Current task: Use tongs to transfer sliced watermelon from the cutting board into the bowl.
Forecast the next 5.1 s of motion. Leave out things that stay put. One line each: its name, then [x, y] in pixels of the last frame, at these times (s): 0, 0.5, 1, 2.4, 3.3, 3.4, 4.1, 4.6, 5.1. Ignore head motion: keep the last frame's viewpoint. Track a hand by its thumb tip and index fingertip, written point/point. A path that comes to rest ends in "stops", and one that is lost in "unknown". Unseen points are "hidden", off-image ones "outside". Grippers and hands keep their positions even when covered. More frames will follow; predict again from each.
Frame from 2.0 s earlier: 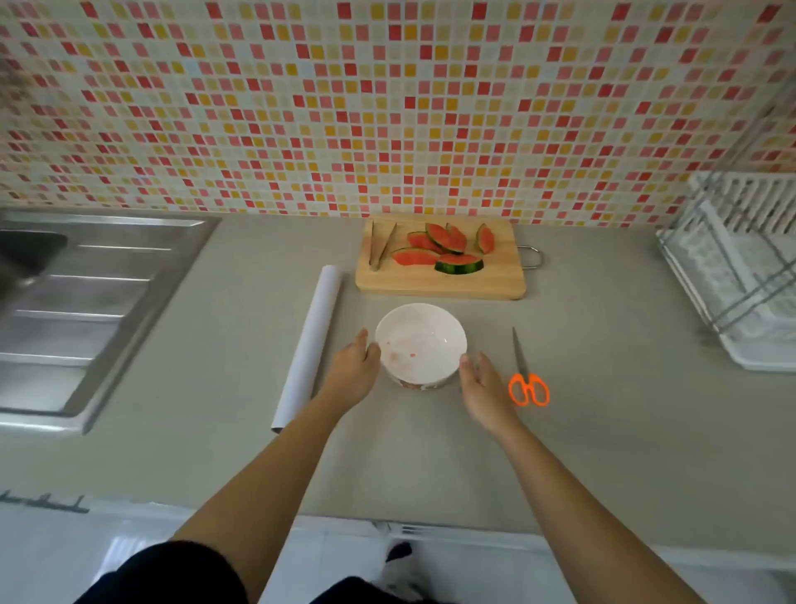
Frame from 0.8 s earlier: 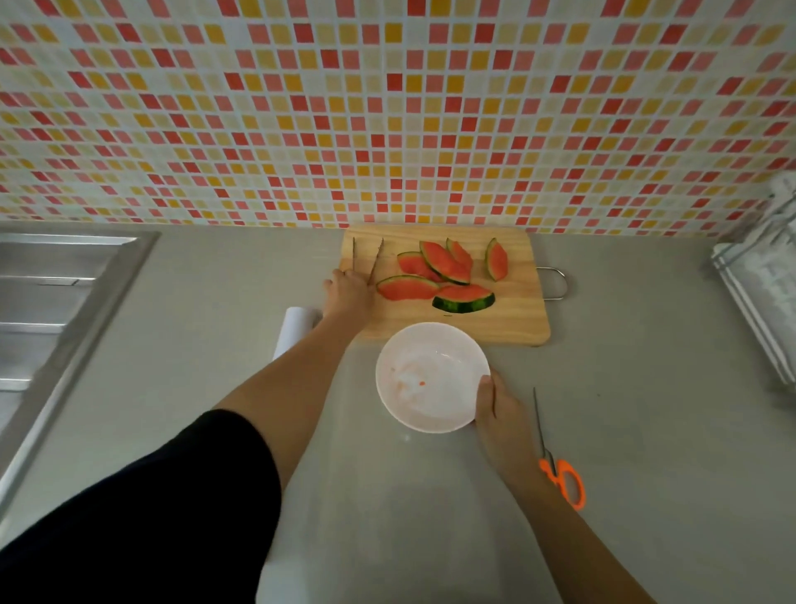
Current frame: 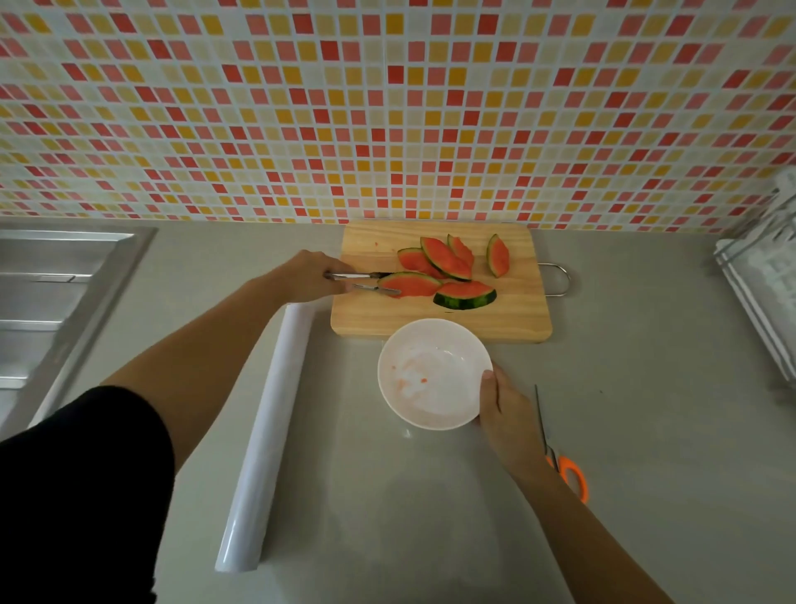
metal tongs: [363, 281] [363, 286] [356, 282] [384, 279] [396, 312] [401, 345] [412, 270] [432, 277] [405, 343]
watermelon slice: [409, 284] [407, 284] [402, 277] [407, 269] [430, 325] [426, 362] [420, 376] stops
watermelon slice: [444, 258] [444, 258] [444, 258] [444, 258] [444, 258] [444, 258] [444, 258] [444, 251] [443, 326]
left hand: [350, 284]/[351, 270] [353, 295]/[353, 271] [345, 290]/[347, 269] [350, 299]/[365, 274] [376, 312]/[385, 310] [383, 337]/[391, 339] [404, 273]/[394, 283] [415, 284]/[411, 291] [379, 331]/[373, 339]
right hand: [487, 372]/[474, 364] [487, 374]/[473, 363] [487, 373]/[476, 363] [487, 374]/[476, 363] [490, 369]/[472, 367] [490, 369]/[471, 372] [490, 369]/[470, 369] [487, 370]/[469, 367] [491, 367]/[469, 381]

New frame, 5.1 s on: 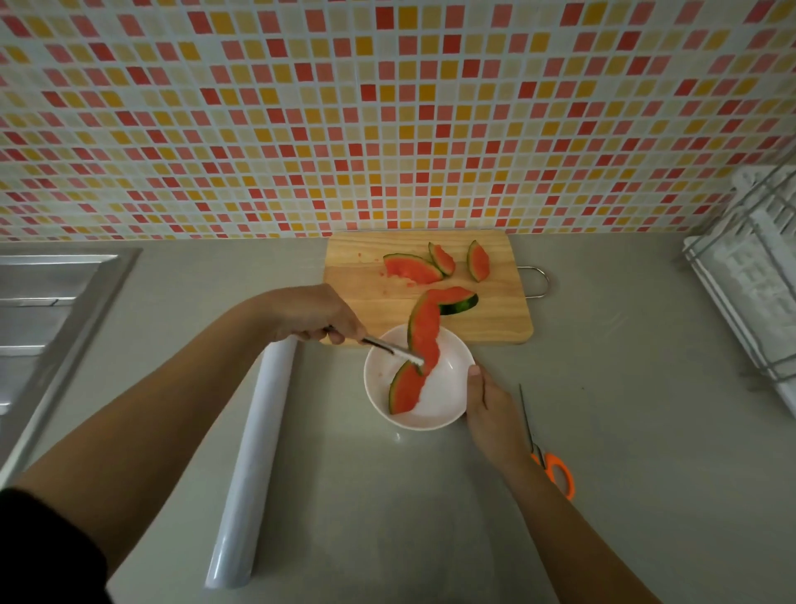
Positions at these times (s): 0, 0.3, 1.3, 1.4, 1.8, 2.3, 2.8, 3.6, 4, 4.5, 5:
metal tongs: [388, 349] [399, 392] [369, 262] [365, 271] [370, 285] [372, 292] [369, 323] [397, 406] [397, 407] [391, 295] [383, 268]
watermelon slice: [424, 330] [431, 388] [424, 379] stops
watermelon slice: [412, 268] [412, 268] [413, 269] [413, 275] [412, 281] [411, 282] [412, 297] [436, 396] stops
left hand: [363, 338]/[357, 346] [380, 381]/[365, 378] [351, 264]/[357, 258] [341, 273]/[349, 267] [359, 288]/[364, 274] [365, 296]/[362, 284] [359, 348]/[356, 324] [382, 399]/[384, 404] [393, 400]/[392, 398] [392, 297]/[391, 270] [377, 263]/[369, 255]

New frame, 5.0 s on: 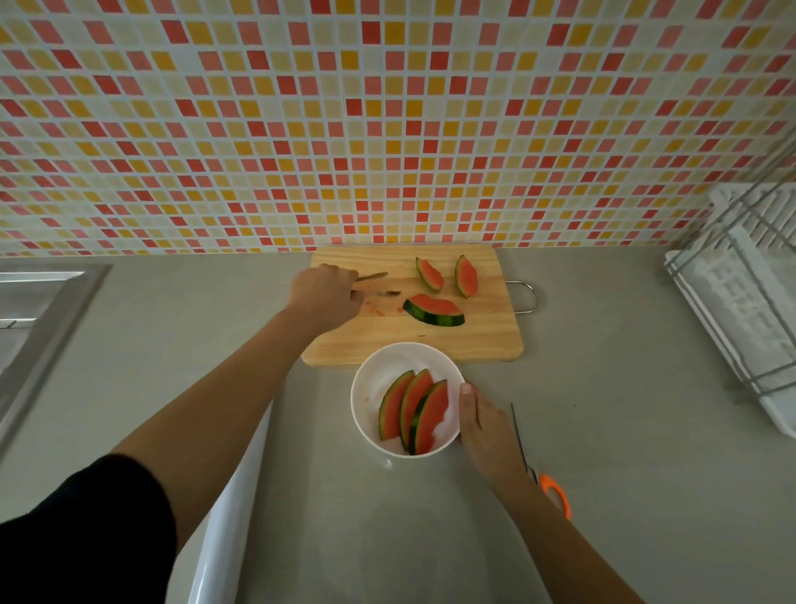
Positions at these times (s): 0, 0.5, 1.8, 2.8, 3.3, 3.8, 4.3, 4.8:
metal tongs: [371, 285] [456, 298] [358, 307] [363, 392] [456, 269] [463, 279] [445, 287] [430, 287]
watermelon slice with thick rind: [434, 310] [447, 314] [376, 301] [389, 385] [383, 396] stops
short watermelon slice: [465, 276] [465, 276] [465, 276] [465, 276] [465, 276] [464, 275] [461, 295] [456, 291]
left hand: [364, 281]/[355, 272] [444, 283]/[432, 289] [342, 311]/[334, 319] [367, 398]/[347, 413] [444, 275]/[433, 294] [445, 282]/[446, 288] [429, 284]/[435, 284] [406, 288]/[412, 290]

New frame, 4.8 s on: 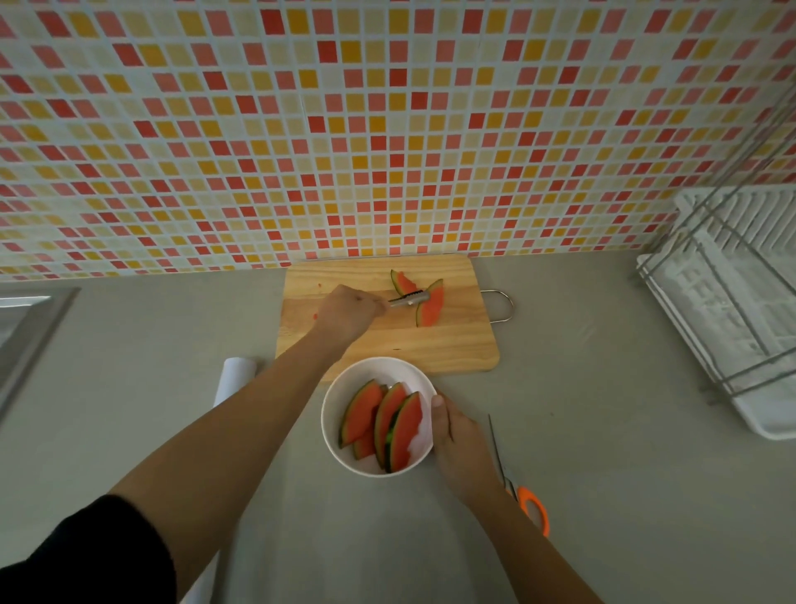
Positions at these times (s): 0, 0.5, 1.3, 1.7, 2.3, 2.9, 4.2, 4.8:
metal tongs: [402, 300] [348, 409] [400, 286] [361, 301] [373, 292] [370, 299] [292, 312] [313, 307]
short watermelon slice: [430, 303] [386, 408] [384, 415] stops
small watermelon slice: [403, 283] [403, 283] [405, 285] [388, 283] [394, 282] [392, 285] [390, 409] [390, 409]
left hand: [378, 303]/[384, 304] [328, 406]/[339, 412] [393, 292]/[389, 287] [351, 306]/[345, 312] [363, 299]/[359, 291] [349, 306]/[352, 310] [289, 324]/[285, 334] [314, 327]/[298, 321]

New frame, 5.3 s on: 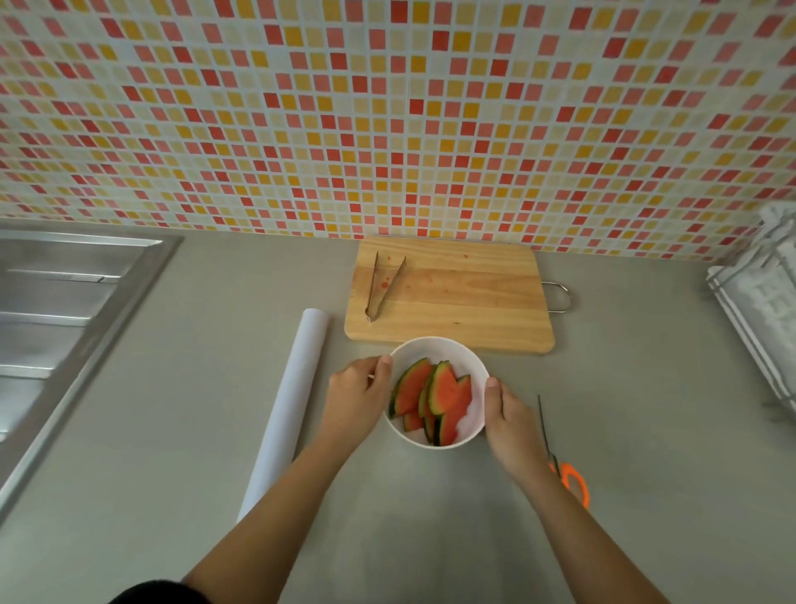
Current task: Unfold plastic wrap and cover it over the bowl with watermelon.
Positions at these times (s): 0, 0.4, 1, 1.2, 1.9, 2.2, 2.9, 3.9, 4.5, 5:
white bowl: [437, 392] [430, 439] [427, 435] [428, 436] [436, 438] stops
plastic wrap roll: [282, 418] [282, 418] [287, 420] [288, 422] [407, 337] [420, 342] [428, 357] [420, 393] [424, 387] [423, 397]
watermelon slice: [413, 422] [405, 471] [405, 469] [405, 469] hidden hidden hidden hidden hidden hidden
watermelon slice: [455, 411] [449, 465] [456, 475] stops
watermelon slice with thick rind: [409, 387] [401, 433] [401, 432] [401, 432] hidden hidden hidden hidden hidden hidden
short watermelon slice: [425, 399] [419, 440] [419, 443] [419, 443] hidden hidden hidden hidden hidden hidden
small watermelon slice: [442, 387] [436, 429] stops
left hand: [383, 354]/[374, 390] [372, 399]/[362, 436] [289, 413]/[285, 425] [289, 412]/[290, 424] [401, 346]/[410, 342] [417, 354]/[418, 343] [432, 372]/[417, 353] [426, 396]/[413, 380] [432, 396]/[417, 376] [434, 405]/[414, 382]
right hand: [493, 380]/[476, 400] [487, 423]/[471, 439] [485, 420]/[470, 437] [482, 420]/[466, 430] [431, 475]/[428, 475] [434, 484]/[432, 490] [477, 489]/[458, 510] [443, 425]/[442, 436] [450, 391]/[444, 391] [449, 373]/[451, 374]

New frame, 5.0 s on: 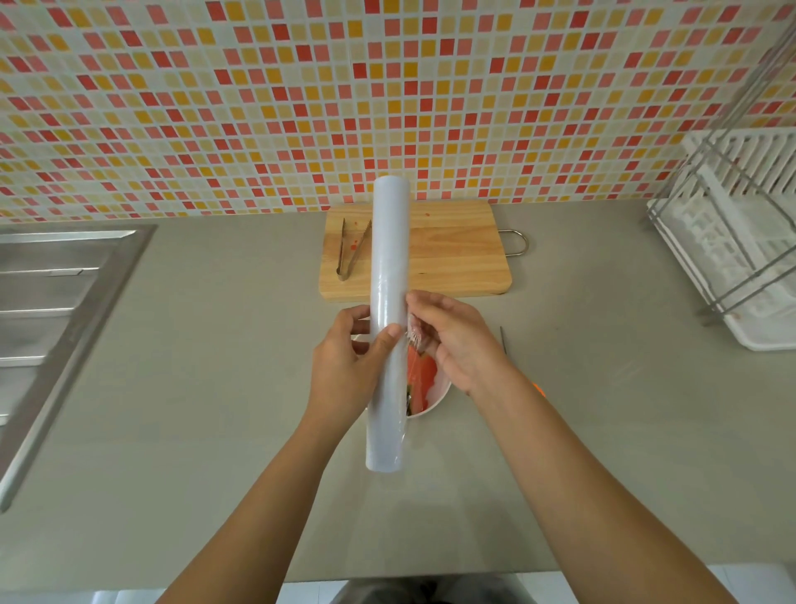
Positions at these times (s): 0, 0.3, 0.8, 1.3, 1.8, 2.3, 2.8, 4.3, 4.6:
plastic wrap roll: [388, 324] [386, 330] [380, 340] [382, 356] [398, 363] [392, 368] [387, 383] [366, 349] [367, 346]
left hand: [394, 323]/[377, 309] [393, 324]/[384, 317] [389, 321]/[395, 324] [387, 328]/[386, 330] [403, 336]/[418, 335] [397, 349]/[389, 338] [393, 359]/[375, 337] [367, 325]/[364, 316] [368, 323]/[366, 311]
right hand: [406, 296]/[406, 295] [410, 297]/[412, 290] [408, 283]/[407, 282] [401, 270]/[402, 275] [411, 261]/[414, 270] [437, 268]/[437, 268] [454, 281]/[444, 288] [374, 415]/[367, 421] [375, 419]/[373, 429]

